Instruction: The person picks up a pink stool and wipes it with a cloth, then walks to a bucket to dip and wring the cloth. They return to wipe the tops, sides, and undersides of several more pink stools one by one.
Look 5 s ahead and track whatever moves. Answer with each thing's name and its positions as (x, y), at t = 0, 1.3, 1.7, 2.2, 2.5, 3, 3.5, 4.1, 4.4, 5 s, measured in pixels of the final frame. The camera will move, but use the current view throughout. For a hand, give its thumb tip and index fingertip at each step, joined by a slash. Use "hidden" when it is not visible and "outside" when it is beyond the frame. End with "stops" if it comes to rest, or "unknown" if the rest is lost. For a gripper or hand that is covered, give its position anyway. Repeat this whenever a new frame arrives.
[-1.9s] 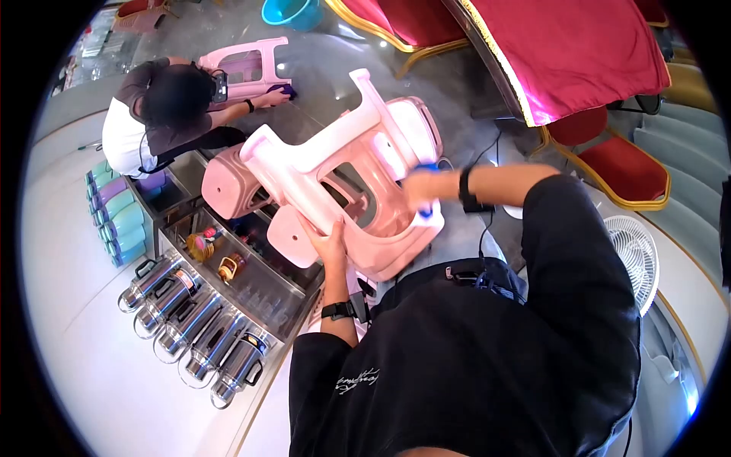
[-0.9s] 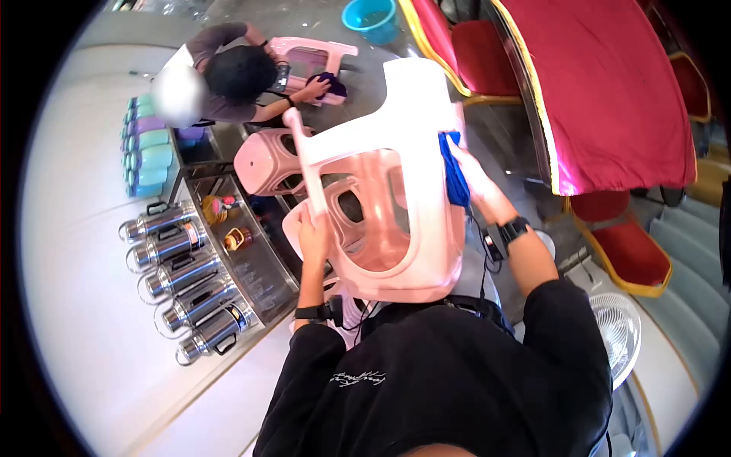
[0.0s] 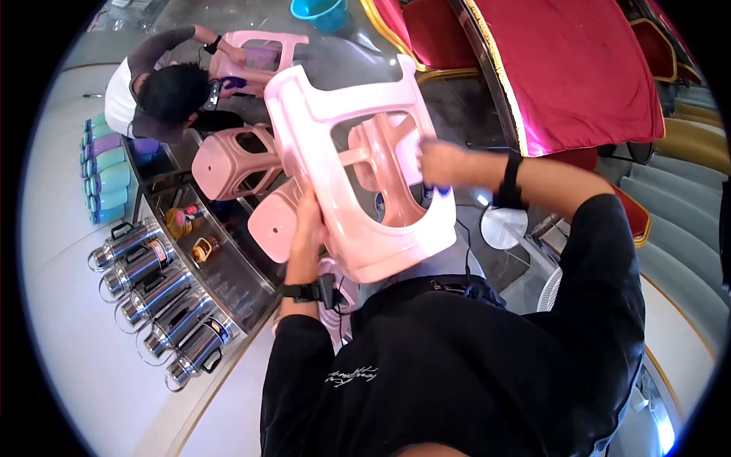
blue cloth: (434, 183) (437, 137) (388, 127) (419, 237) (433, 144) (390, 202) (462, 117) (501, 130) (326, 211) (283, 233)
pink plastic stool: (360, 171) (340, 159) (368, 150) (376, 164) (371, 165) (335, 152) (355, 132) (378, 167) (270, 257) (257, 246)
left hand: (309, 179)/(335, 182) (268, 186)/(281, 186) (303, 171)/(318, 171) (317, 177)/(341, 178) (306, 170)/(333, 174) (285, 175)/(308, 172) (264, 180)/(281, 169) (265, 218)/(285, 192) (223, 312)/(236, 289) (231, 277)/(236, 272)
right hand: (436, 180)/(437, 178) (435, 103)/(405, 115) (373, 88)/(356, 102) (406, 255)/(409, 238) (444, 153)/(437, 150) (394, 192)/(393, 188) (461, 85)/(431, 88) (457, 109)/(430, 117) (300, 214)/(309, 204) (267, 235)/(282, 226)

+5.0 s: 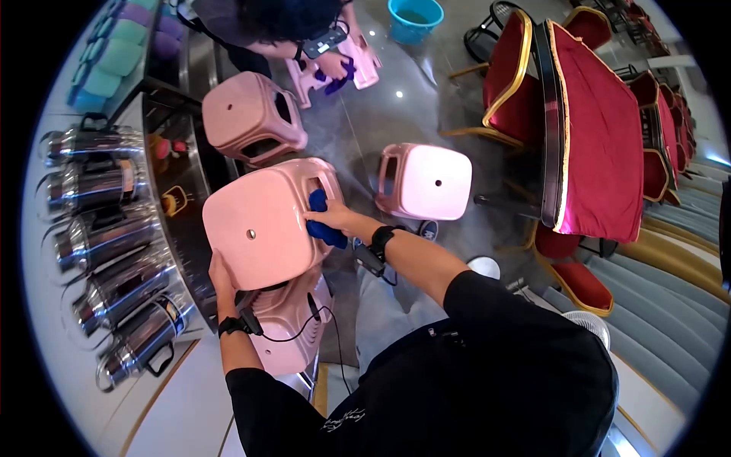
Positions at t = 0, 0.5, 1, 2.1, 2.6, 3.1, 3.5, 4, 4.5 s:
blue cloth: (323, 223) (451, 254) (284, 300) (334, 362) (599, 234) (523, 99) (484, 116) (470, 108) (453, 126)
pink plastic stool: (268, 225) (285, 208) stops
pink plastic stool: (286, 331) (286, 331) (268, 336) (273, 424) (481, 214) (434, 60) (429, 85) (423, 90) (406, 88)
left hand: (219, 252)/(223, 248) (317, 348)/(320, 352) (278, 368)/(280, 358) outside (441, 319)/(405, 262) (394, 39)/(397, 43) (400, 67)/(399, 65) (395, 70)/(399, 74) (372, 104)/(373, 105)
right hand: (307, 218)/(319, 214) (430, 241)/(434, 239) (278, 306)/(282, 301) (302, 378)/(285, 363) (601, 196)/(571, 184) (524, 67)/(508, 71) (485, 83)/(478, 88) (469, 87)/(464, 92) (459, 109)/(450, 109)

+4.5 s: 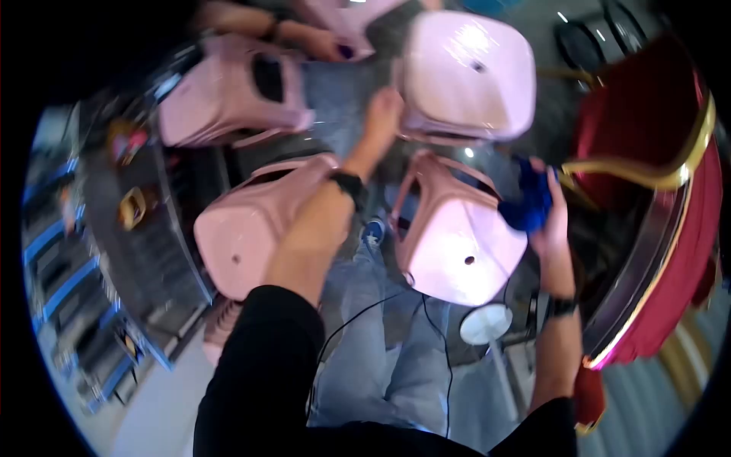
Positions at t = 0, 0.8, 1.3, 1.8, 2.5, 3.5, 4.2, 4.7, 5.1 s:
blue cloth: (528, 199) (246, 353) (236, 331) (324, 377) (590, 410) outside (538, 421) (557, 390) (581, 426)
pink plastic stool: (223, 329) (223, 329) (238, 359) (277, 396) outside outside (444, 361) (475, 427) (481, 422)
left hand: (394, 102)/(398, 101) (261, 390)/(266, 383) (240, 390)/(241, 379) unknown
right hand: (551, 171)/(533, 162) (234, 352)/(233, 342) (220, 335)/(226, 321) unknown

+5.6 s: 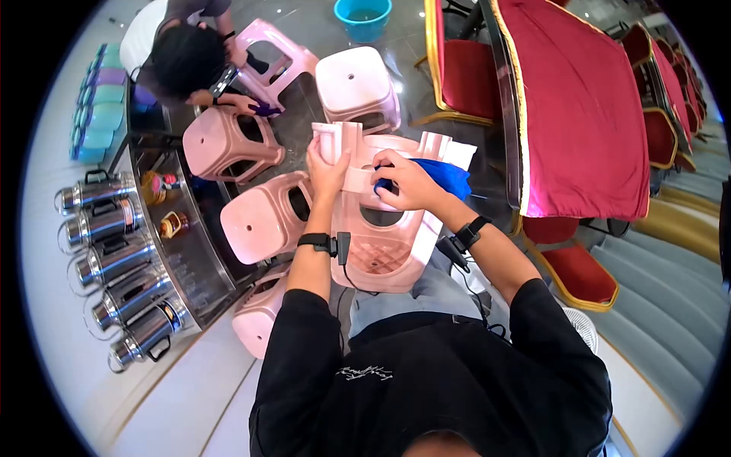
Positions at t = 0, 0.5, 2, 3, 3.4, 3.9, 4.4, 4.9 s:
blue cloth: (434, 178) (385, 176) (401, 187) (379, 196) (380, 194) (443, 186) (437, 178) (421, 217)
pink plastic stool: (386, 211) (383, 209) (374, 205) (378, 213) (379, 209) (386, 202) (396, 198) (397, 189)
left hand: (348, 152)/(317, 137) (349, 149)/(316, 139) (343, 148)/(311, 139) (352, 159)/(320, 146) (345, 154)/(316, 147) (334, 156)/(309, 147) (424, 171)/(405, 180) (415, 173)/(401, 176)
right hand: (381, 184)/(376, 176) (386, 170)/(410, 170) (402, 195)/(400, 164) (388, 199)/(383, 172) (380, 198)/(375, 169) (447, 189)/(449, 173) (441, 176)/(443, 160) (432, 212)/(429, 195)

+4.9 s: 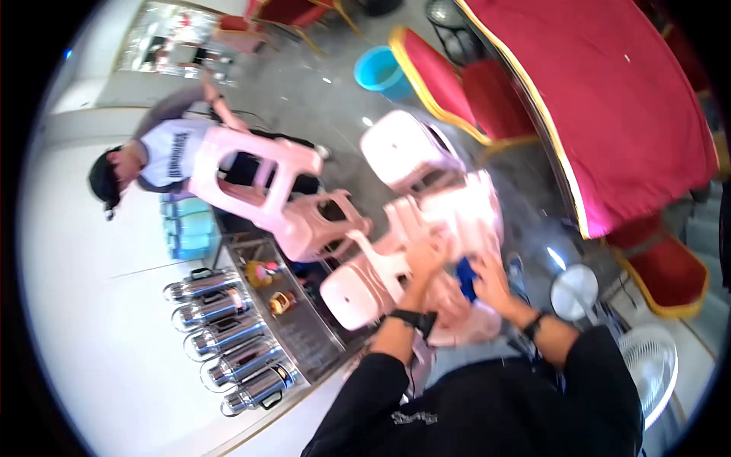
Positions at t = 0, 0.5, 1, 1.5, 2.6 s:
blue cloth: (466, 278) (473, 225) (441, 191) (417, 201) (453, 232)
pink plastic stool: (440, 257) (460, 252) (456, 260) (460, 256) (454, 263)
left hand: (452, 238)/(442, 243) (423, 230)/(420, 250) (414, 202)/(417, 213) (412, 211)/(416, 218) (378, 218)/(378, 217)
right hand: (477, 270)/(469, 255) (475, 211)/(473, 195) (449, 208)/(446, 192) (434, 207)/(423, 195) (449, 249)/(446, 224)

